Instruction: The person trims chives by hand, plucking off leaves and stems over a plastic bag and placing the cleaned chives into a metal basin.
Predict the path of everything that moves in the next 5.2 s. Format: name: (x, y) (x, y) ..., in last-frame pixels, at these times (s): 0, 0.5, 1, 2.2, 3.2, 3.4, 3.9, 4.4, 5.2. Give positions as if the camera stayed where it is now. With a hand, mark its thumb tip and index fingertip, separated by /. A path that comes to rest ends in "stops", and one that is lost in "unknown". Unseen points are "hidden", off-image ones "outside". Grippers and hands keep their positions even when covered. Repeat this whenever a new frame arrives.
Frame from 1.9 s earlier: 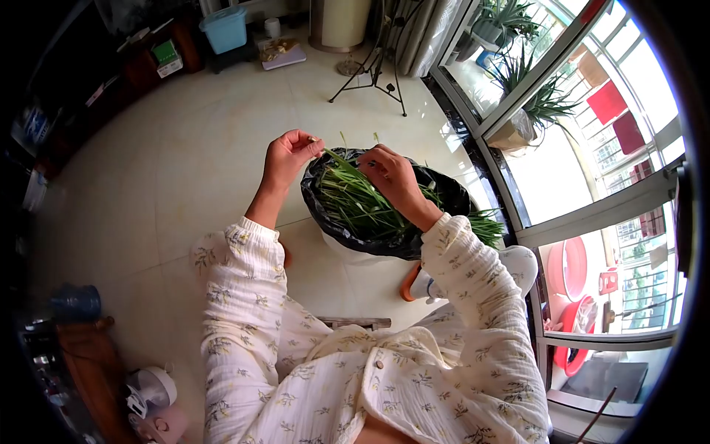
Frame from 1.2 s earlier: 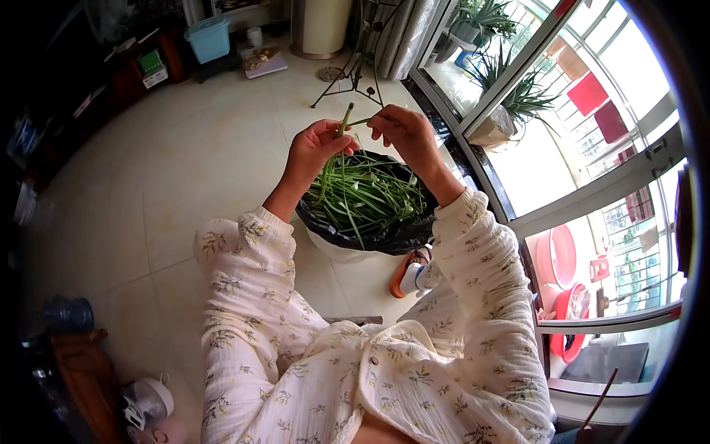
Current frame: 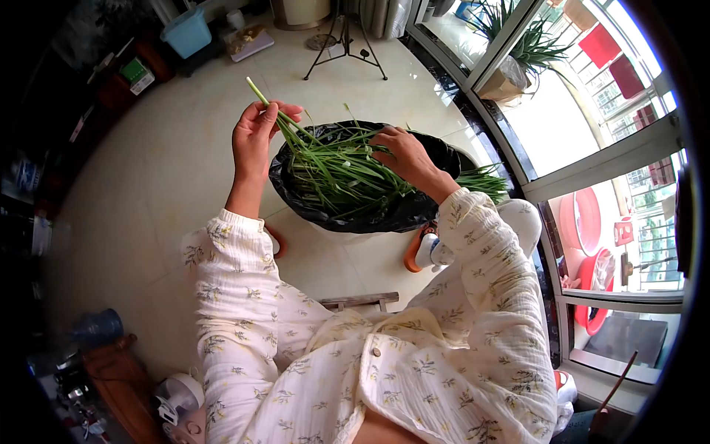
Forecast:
green chive stalk: (288, 127) (340, 134) (418, 111) (439, 122) (448, 116) (454, 118) (523, 151) (470, 184) hidden
left hand: (276, 104)/(287, 106) (333, 109)/(348, 103) (367, 144)/(401, 168) (382, 190)/(384, 191) (363, 168)/(363, 167) (364, 161)/(366, 163) (356, 171)/(352, 174) (341, 151)/(341, 148) (313, 146)/(310, 143)
right hand: (375, 150)/(376, 144) (342, 115)/(329, 118) (444, 73)/(429, 69) (485, 81)/(472, 73) (507, 88)/(498, 81) (512, 93)/(504, 85) (558, 122)/(551, 115) (460, 183)/(459, 181) (467, 127)/(466, 125)

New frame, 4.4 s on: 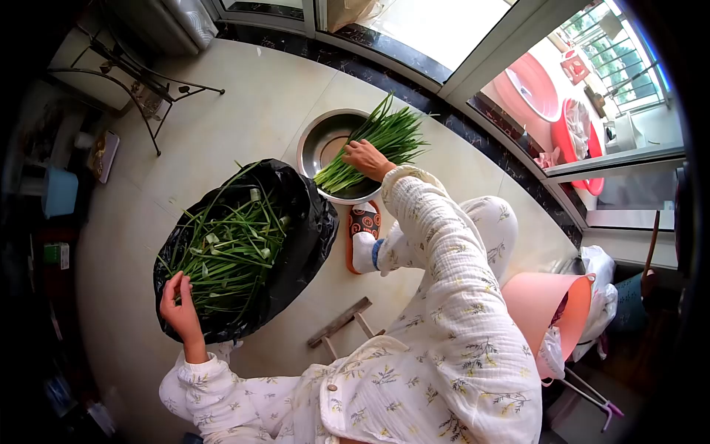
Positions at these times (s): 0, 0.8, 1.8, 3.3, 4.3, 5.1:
green chive stalk: hidden hidden hidden (200, 311) (213, 307) (212, 288)
left hand: (183, 280)/(182, 274) (164, 292)/(160, 290) (172, 320)/(173, 311) (165, 291)/(170, 286) (164, 294)/(167, 289) (196, 294)/(190, 288)
right hand: (350, 161)/(348, 160) (303, 107)/(301, 104) (165, 317)/(161, 316) (157, 277)/(161, 270) (178, 291)/(183, 303) (196, 281)/(201, 280)

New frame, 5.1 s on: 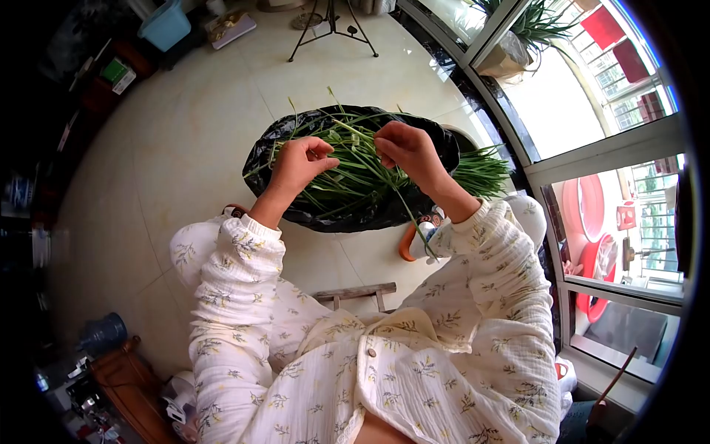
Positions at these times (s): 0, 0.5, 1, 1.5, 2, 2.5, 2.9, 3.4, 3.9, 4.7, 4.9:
green chive stalk: (385, 158) (369, 151) (370, 150) (424, 131) (389, 155) (377, 165) (375, 167) (403, 127) (431, 116) (439, 113) (440, 113)
left hand: (334, 161)/(329, 153) (345, 140)/(344, 140) (316, 126)/(316, 129) (285, 123)/(287, 128) (346, 144)/(347, 120) (349, 159)/(348, 156) (336, 143)/(336, 149) (319, 155)/(311, 141) (387, 174)/(408, 184) (384, 196)/(387, 202) (375, 180)/(379, 187)
right hand: (378, 142)/(378, 146) (360, 146)/(365, 145) (366, 146)/(373, 149) (414, 127)/(417, 132) (382, 149)/(385, 156) (369, 161)/(375, 162) (368, 164)/(372, 160) (398, 126)/(398, 129) (453, 66)/(444, 63) (476, 61)/(468, 57) (487, 61)/(481, 59)

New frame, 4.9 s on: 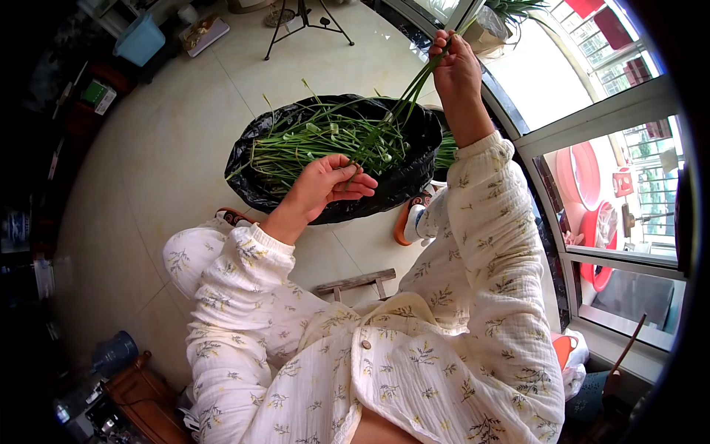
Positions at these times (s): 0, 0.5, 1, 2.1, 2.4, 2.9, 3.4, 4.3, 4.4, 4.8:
green chive stalk: (413, 91) (421, 86) (418, 78) (425, 84) (489, 99) (465, 142) (450, 144) hidden hidden hidden
left hand: (354, 167)/(359, 172) (331, 166)/(329, 151) (342, 154)/(344, 156) (336, 158)/(336, 159) (322, 171)/(324, 168) (322, 182)/(316, 176) (321, 145)/(319, 140) (245, 157)/(247, 158) (243, 161)/(246, 160) (243, 157)/(245, 154)
right hand: (458, 34)/(451, 32) (472, 32)/(466, 29) (467, 30)/(461, 28) (483, 36)/(479, 33) (525, 51)/(523, 47) (454, 133)/(450, 130) (426, 147)/(424, 145) (279, 158)/(282, 156) (277, 158)/(275, 158) (275, 156)/(274, 152)

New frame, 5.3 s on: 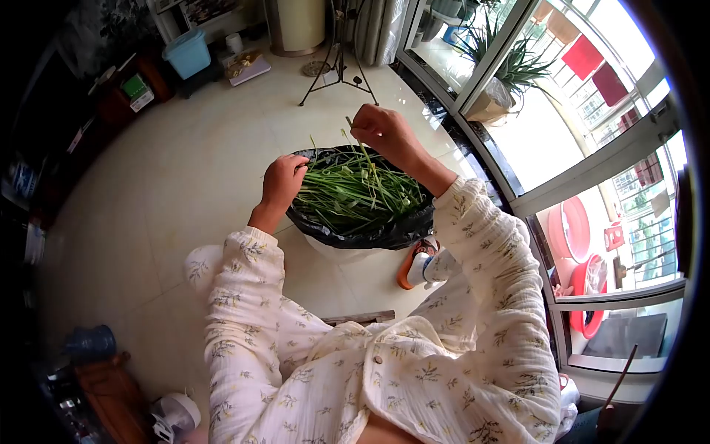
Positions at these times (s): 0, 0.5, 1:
green chive stalk: (367, 161) (345, 149) (397, 93)
left hand: (304, 167)/(304, 159) (352, 189)/(358, 172) (373, 168)/(385, 160)
right hand: (356, 133)/(360, 128) (327, 100)/(334, 95) outside

